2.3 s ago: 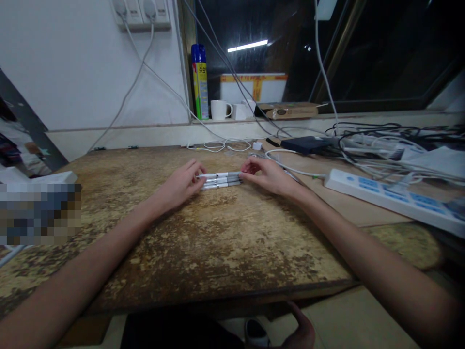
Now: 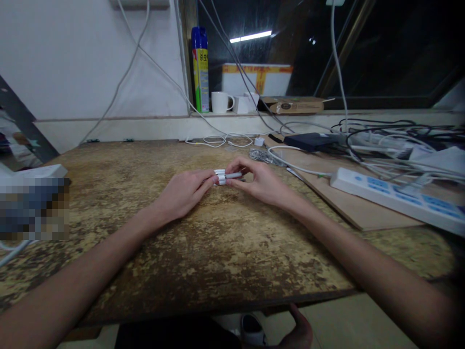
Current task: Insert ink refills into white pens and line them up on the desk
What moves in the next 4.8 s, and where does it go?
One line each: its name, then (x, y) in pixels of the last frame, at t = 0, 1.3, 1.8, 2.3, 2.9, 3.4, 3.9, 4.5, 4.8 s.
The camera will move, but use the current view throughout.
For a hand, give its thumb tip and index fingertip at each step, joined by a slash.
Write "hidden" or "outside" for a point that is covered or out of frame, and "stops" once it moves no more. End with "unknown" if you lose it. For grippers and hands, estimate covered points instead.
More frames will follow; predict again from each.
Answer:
white pen: (219, 177) (216, 178) (213, 176) (207, 174) (205, 174) (200, 169) (195, 168) stops
grey pen grip section: (233, 175) (235, 175) (242, 165) (248, 163) (241, 174) (246, 169) (252, 163) stops
left hand: (218, 180)/(219, 183) (216, 180)/(218, 185) (216, 178)/(220, 183) (212, 176)/(221, 173) (214, 176)/(223, 171) (205, 170)/(213, 166) (200, 170)/(206, 167) stops
right hand: (226, 180)/(225, 178) (227, 180)/(226, 177) (233, 171)/(231, 169) (247, 160)/(245, 159) (235, 164)/(233, 175) (242, 158)/(239, 168) (241, 164)/(242, 169) (241, 166)/(240, 163) (242, 162)/(241, 165)

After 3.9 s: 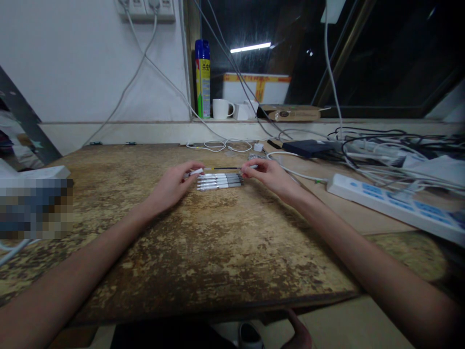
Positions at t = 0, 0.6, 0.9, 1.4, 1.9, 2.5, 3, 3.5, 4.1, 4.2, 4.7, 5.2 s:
white pen: (196, 172) (197, 173) (197, 173) (199, 173) (201, 173) (202, 172) (204, 174) (207, 180) (205, 177) (205, 177) (206, 178) (210, 180)
grey pen grip section: (251, 168) (251, 165) (252, 165) (249, 173) (252, 173) (253, 174) (250, 174) (243, 171) (245, 165) (246, 164) (242, 166) (234, 174)
left hand: (201, 173)/(207, 170) (202, 175)/(208, 173) (202, 175)/(208, 172) (203, 175)/(208, 171) (205, 175)/(211, 175) (205, 173)/(212, 174) (208, 175)/(215, 175) (216, 181)/(218, 178) (212, 177)/(216, 177) (212, 177)/(215, 177) (214, 179)/(217, 178) (217, 182)/(221, 181)
right hand: (241, 168)/(242, 173) (241, 170)/(240, 167) (242, 166)/(241, 169) (245, 159)/(244, 172) (248, 157)/(248, 173) (249, 156)/(248, 174) (245, 158)/(245, 174) (232, 172)/(233, 177) (243, 165)/(238, 165) (245, 164)/(239, 162) (237, 169)/(235, 165) (229, 179)/(227, 177)

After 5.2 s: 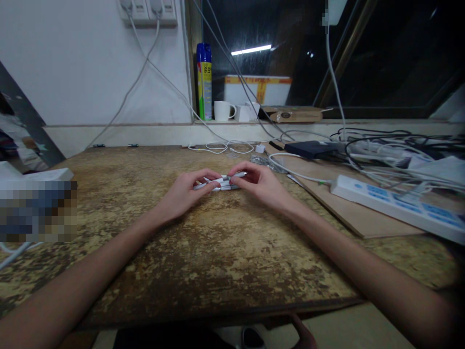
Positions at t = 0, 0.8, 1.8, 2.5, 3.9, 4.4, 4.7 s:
white pen: (213, 182) (215, 184) (217, 184) (217, 185) (215, 178) (233, 186) (258, 173)
grey pen grip section: (237, 175) (232, 180) (232, 182) (231, 182) (226, 200) (222, 205) (249, 190)
left hand: (219, 184)/(223, 183) (222, 187)/(227, 186) (223, 188)/(228, 186) (224, 188)/(228, 185) (217, 174)/(219, 176) (223, 180)/(227, 192) (209, 169)/(217, 179)
right hand: (231, 181)/(230, 179) (232, 177)/(228, 179) (232, 176)/(227, 181) (232, 178)/(226, 180) (228, 184)/(221, 181) (245, 157)/(239, 166) (273, 135)/(269, 150)

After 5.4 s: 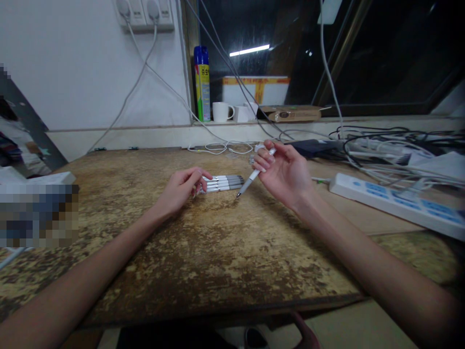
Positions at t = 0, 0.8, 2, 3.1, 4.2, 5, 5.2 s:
white pen: (256, 172) (258, 171) (259, 170) (261, 169) (222, 187) (221, 213) (221, 214)
left hand: (205, 170)/(212, 181) (206, 171)/(213, 182) (206, 172)/(213, 183) (207, 173)/(213, 183) (223, 189)/(223, 187) (204, 220)/(210, 215) (204, 223)/(210, 217)
right hand: (275, 138)/(271, 149) (277, 137)/(272, 147) (277, 141)/(273, 143) (278, 138)/(275, 142) (225, 189)/(226, 188) (239, 219)/(238, 216) (237, 218)/(235, 214)

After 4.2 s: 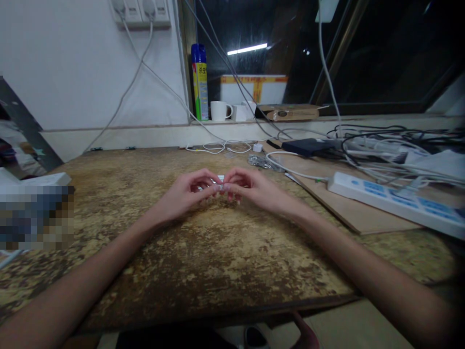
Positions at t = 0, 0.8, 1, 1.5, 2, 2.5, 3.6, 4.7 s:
white pen: (220, 187) (219, 213) stops
left hand: (222, 190)/(222, 187) (203, 221)/(209, 215) (202, 224)/(209, 218) (202, 192)/(207, 191) (206, 197)/(212, 193) (209, 191)/(213, 187) (212, 183)/(207, 200) (214, 189)/(212, 199)
right hand: (223, 189)/(224, 189) (238, 219)/(236, 216) (236, 219)/(234, 215) (241, 188)/(239, 188) (238, 190)/(236, 191) (230, 191)/(227, 191) (237, 184)/(229, 187) (226, 189)/(224, 191)

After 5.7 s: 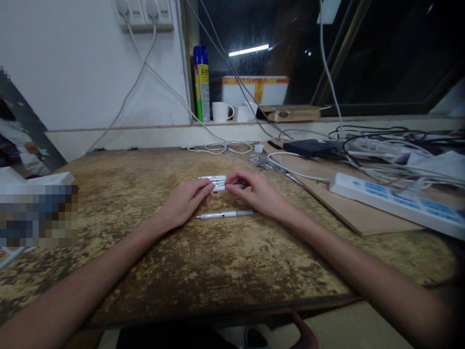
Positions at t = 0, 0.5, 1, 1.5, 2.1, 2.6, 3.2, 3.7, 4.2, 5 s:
white pen: (217, 187) (211, 185) (207, 181) (207, 180) (199, 175) (200, 177) (199, 177) stops
thin ink refill: hidden (224, 180) (224, 177) (225, 175) (227, 163) (224, 166) (221, 170) (220, 170) (220, 170) (224, 169)
grey pen grip section: (233, 186) (241, 173) (249, 169) (241, 180) (249, 171) (252, 167) (249, 169) (249, 169) (249, 169) (247, 174)
left hand: (214, 187)/(210, 201) (211, 187)/(221, 183) (207, 183)/(219, 180) (208, 183)/(219, 178) (200, 178)/(207, 173) (200, 180)/(208, 175) (200, 181)/(206, 175) (200, 179)/(205, 174) stops
right hand: (227, 188)/(225, 187) (235, 177)/(232, 176) (244, 170)/(241, 171) (239, 168)/(238, 179) (249, 160)/(248, 170) (244, 165)/(243, 168) (240, 171)/(240, 173) (240, 170)/(239, 172) (239, 171)/(239, 172) (247, 164)/(243, 172)

